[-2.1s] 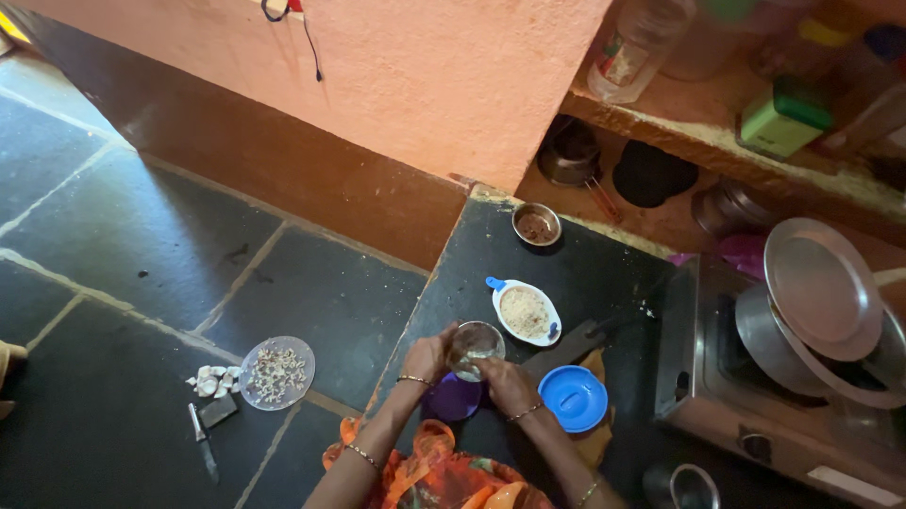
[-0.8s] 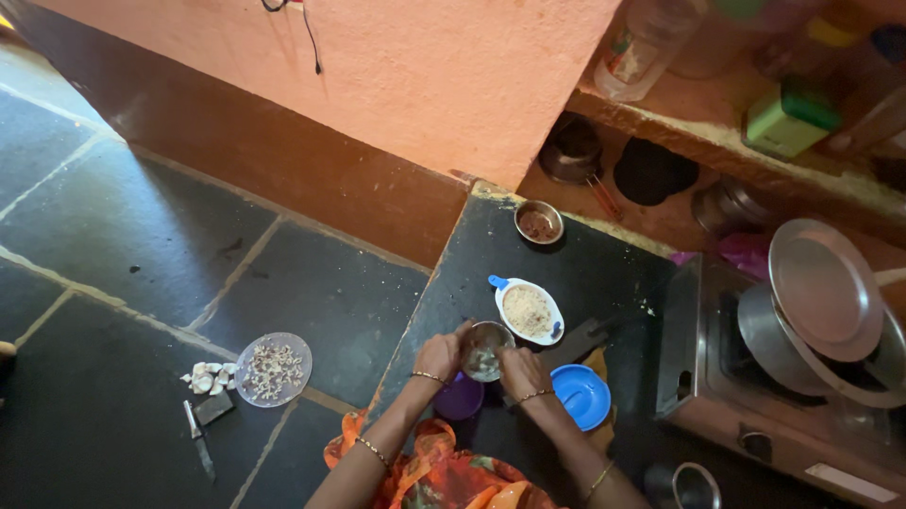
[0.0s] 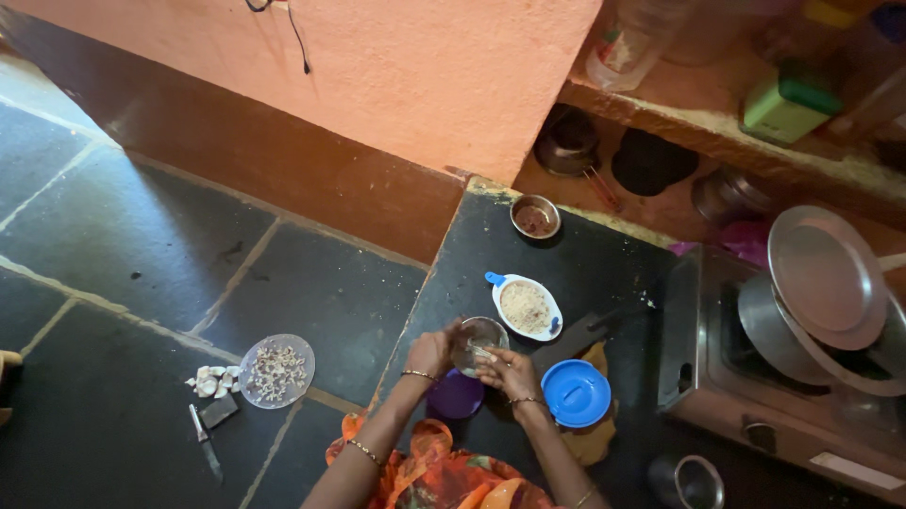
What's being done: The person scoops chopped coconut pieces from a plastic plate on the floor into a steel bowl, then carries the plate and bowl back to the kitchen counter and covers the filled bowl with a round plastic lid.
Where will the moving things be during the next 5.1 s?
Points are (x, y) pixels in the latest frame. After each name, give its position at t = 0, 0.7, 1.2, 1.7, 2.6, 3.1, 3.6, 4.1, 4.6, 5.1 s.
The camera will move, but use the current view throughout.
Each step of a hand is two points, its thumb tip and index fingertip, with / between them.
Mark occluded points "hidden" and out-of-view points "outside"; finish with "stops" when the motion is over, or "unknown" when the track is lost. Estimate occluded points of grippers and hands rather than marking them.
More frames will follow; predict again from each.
small steel spoon: (483, 353) (479, 349) (481, 355) (507, 332) (534, 310) (520, 324) (507, 336) (494, 349) (491, 347) (486, 348)
left hand: (455, 348)/(461, 320) (461, 338)/(462, 322) (453, 343)/(456, 318) (448, 338)/(447, 317) (452, 329)/(448, 313) (461, 336)/(468, 317) (465, 337)/(475, 315) (466, 334)/(468, 317) (460, 341)/(466, 317) (456, 345)/(462, 319)
right hand: (492, 357)/(485, 352) (493, 346)/(488, 336) (488, 358)/(480, 352) (533, 347)/(521, 339) (557, 324)/(548, 308) (503, 340)/(494, 323) (508, 346)/(499, 341) (508, 348)/(500, 347) (507, 345)/(503, 338) (490, 351)/(480, 330)

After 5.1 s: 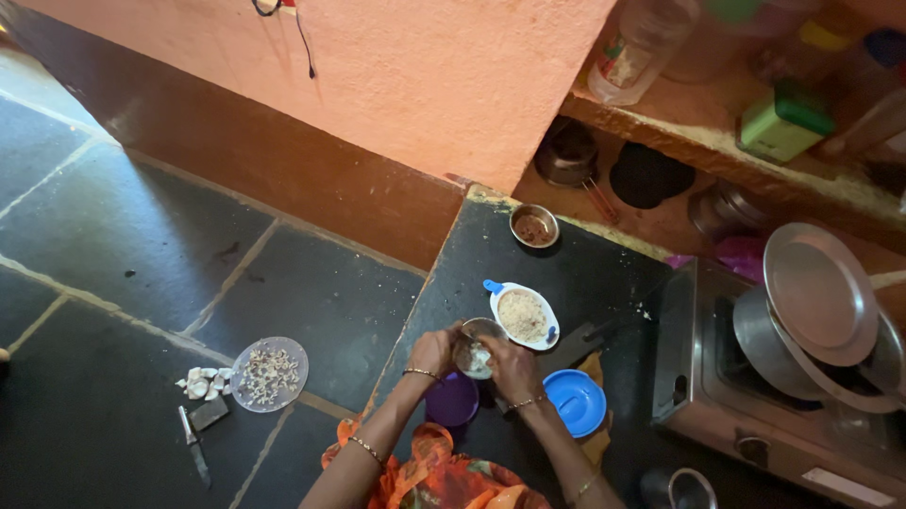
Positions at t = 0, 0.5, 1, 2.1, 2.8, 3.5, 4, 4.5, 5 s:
steel mixer jar: (478, 349) (479, 350) (479, 348) (482, 350) (482, 350) (482, 350) (480, 352) (479, 354) (456, 338)
small steel spoon: (486, 355) (481, 356) (475, 357) hidden (479, 347) (492, 357) (487, 356) (477, 344) (466, 331)
left hand: (456, 352)/(462, 325) (461, 350)/(462, 331) (455, 345)/(459, 324) (465, 346)/(462, 328) (461, 343)/(459, 327) (461, 345)/(461, 328) (462, 343)/(458, 330) (463, 332)/(452, 344) (440, 326)/(445, 313)
right hand: (491, 359)/(481, 337) (491, 361)/(479, 348) (495, 374)/(478, 363) (514, 352)/(507, 345) (491, 364)/(476, 352) (516, 366)/(500, 352) (511, 361)/(495, 350) (484, 367)/(471, 358) (485, 354)/(472, 331)

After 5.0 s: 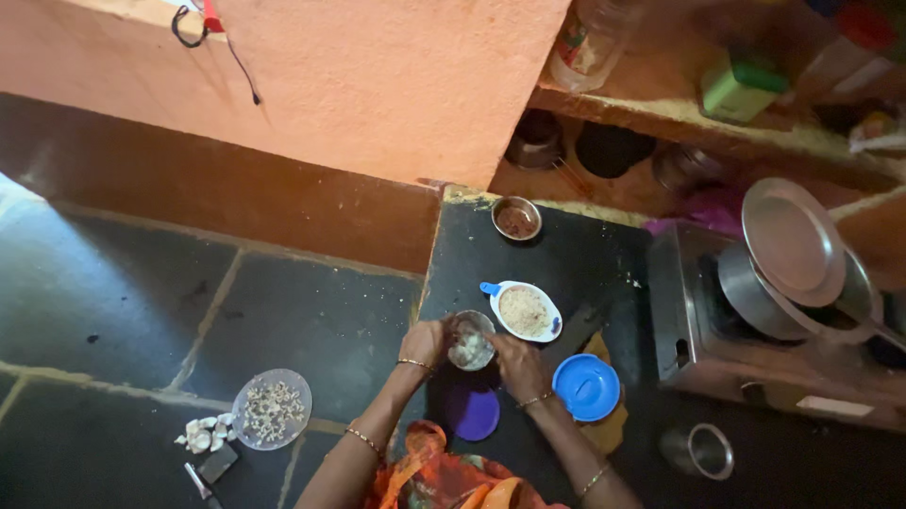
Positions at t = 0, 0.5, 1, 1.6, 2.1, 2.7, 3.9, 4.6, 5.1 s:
small steel spoon: (481, 335) (474, 346) (469, 355) (476, 354) (525, 336) (546, 320) hidden (482, 339) (533, 320)
left hand: (453, 333)/(454, 319) (449, 338)/(452, 324) (453, 342)/(458, 321) (452, 335)/(457, 321) (448, 332)/(452, 313) (453, 325)/(455, 317) (470, 331)/(478, 322) (463, 327)/(462, 324) (436, 324)/(438, 311)
right hand: (503, 354)/(487, 334) (494, 353)/(485, 344) (474, 363)/(469, 354) (489, 365)/(483, 354) (544, 354)/(539, 343) (567, 338)/(562, 321) (496, 350)/(489, 343) (501, 346)/(492, 342) (548, 334)/(545, 326)

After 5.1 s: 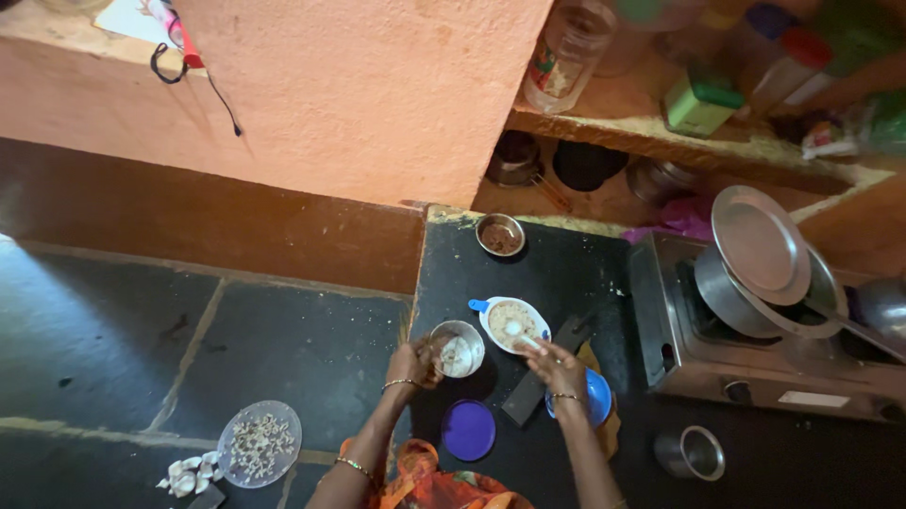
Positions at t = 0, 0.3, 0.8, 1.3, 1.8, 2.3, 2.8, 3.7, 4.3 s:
small steel spoon: (524, 336) (533, 327) (485, 338) (472, 341) (459, 344) (538, 334) (535, 339) (500, 389) (500, 393)
left hand: (429, 346)/(430, 333) (428, 349)/(430, 337) (432, 353)/(432, 338) (433, 344)/(437, 336) (433, 346)/(438, 334) (424, 350)/(432, 344) (427, 350)/(434, 352) (432, 349)/(435, 346) (407, 365)/(413, 361)
right hand: (540, 350)/(537, 342) (550, 345)/(548, 332) (503, 345)/(496, 337) (461, 342)/(460, 335) (479, 350)/(471, 343) (552, 352)/(548, 338) (545, 374)/(541, 346) (512, 390)/(510, 379) (543, 355)/(550, 345)

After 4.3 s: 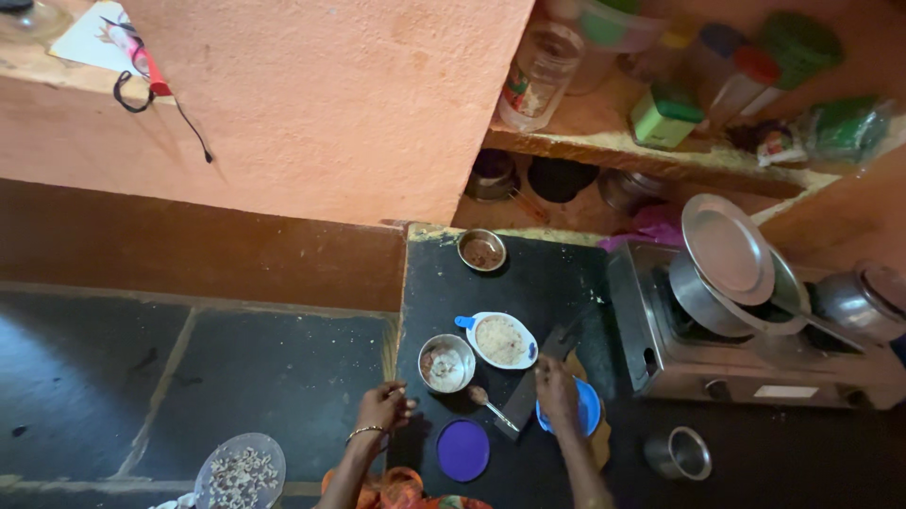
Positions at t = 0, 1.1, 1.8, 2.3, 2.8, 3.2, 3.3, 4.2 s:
small steel spoon: (491, 407) (491, 407) (492, 400) (507, 382) (516, 345) (527, 339) (529, 340) (530, 363)
left hand: (400, 388)/(406, 383) (399, 397)/(406, 389) (417, 397)/(424, 391) (413, 398)/(421, 392) (407, 403)/(413, 397) (407, 403)/(413, 396) (411, 403)/(417, 396) (401, 404)/(407, 398)
right hand: (535, 366)/(540, 355) (546, 350)/(544, 338) (508, 406)/(510, 400) (522, 390)/(521, 388) (533, 353)/(530, 349) (544, 350)/(542, 346) (546, 348)/(543, 345) (545, 379)/(545, 376)

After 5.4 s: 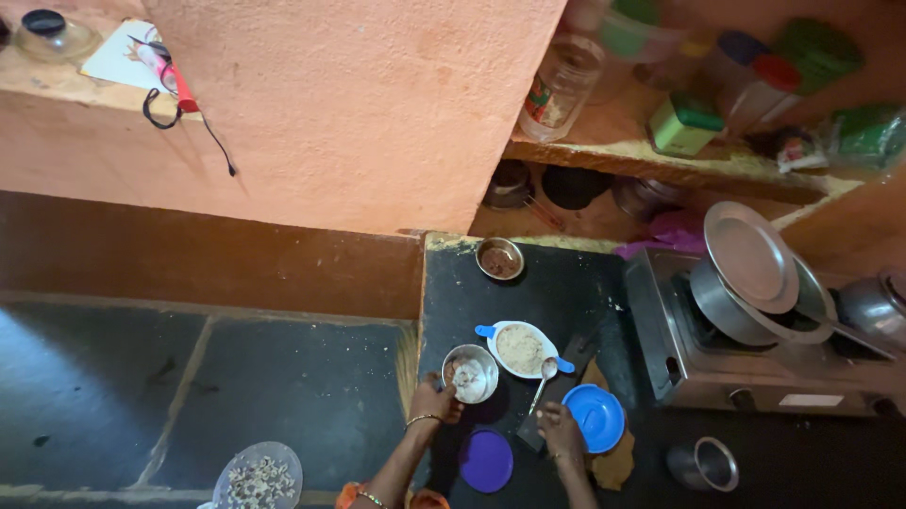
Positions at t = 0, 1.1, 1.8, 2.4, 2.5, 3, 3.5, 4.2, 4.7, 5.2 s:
steel mixer jar: (469, 375) (471, 379) (487, 362) (485, 362) (485, 360) (426, 426) (354, 467) (342, 440) (352, 435) (372, 441)
small steel spoon: (542, 383) hidden (559, 362) (559, 362) (559, 362) (559, 362) (559, 362) hidden hidden hidden
left hand: (453, 387)/(444, 376) (451, 384)/(451, 392) (403, 484)/(387, 478) outside outside outside outside outside outside outside
right hand: (534, 405)/(543, 396) (524, 357)/(520, 336) (502, 398)/(512, 371) (489, 395)/(503, 382) (484, 392)/(499, 381) (432, 466)/(444, 453) outside/(375, 492) (348, 464)/(351, 458) (352, 462)/(359, 453) (374, 472)/(376, 462)

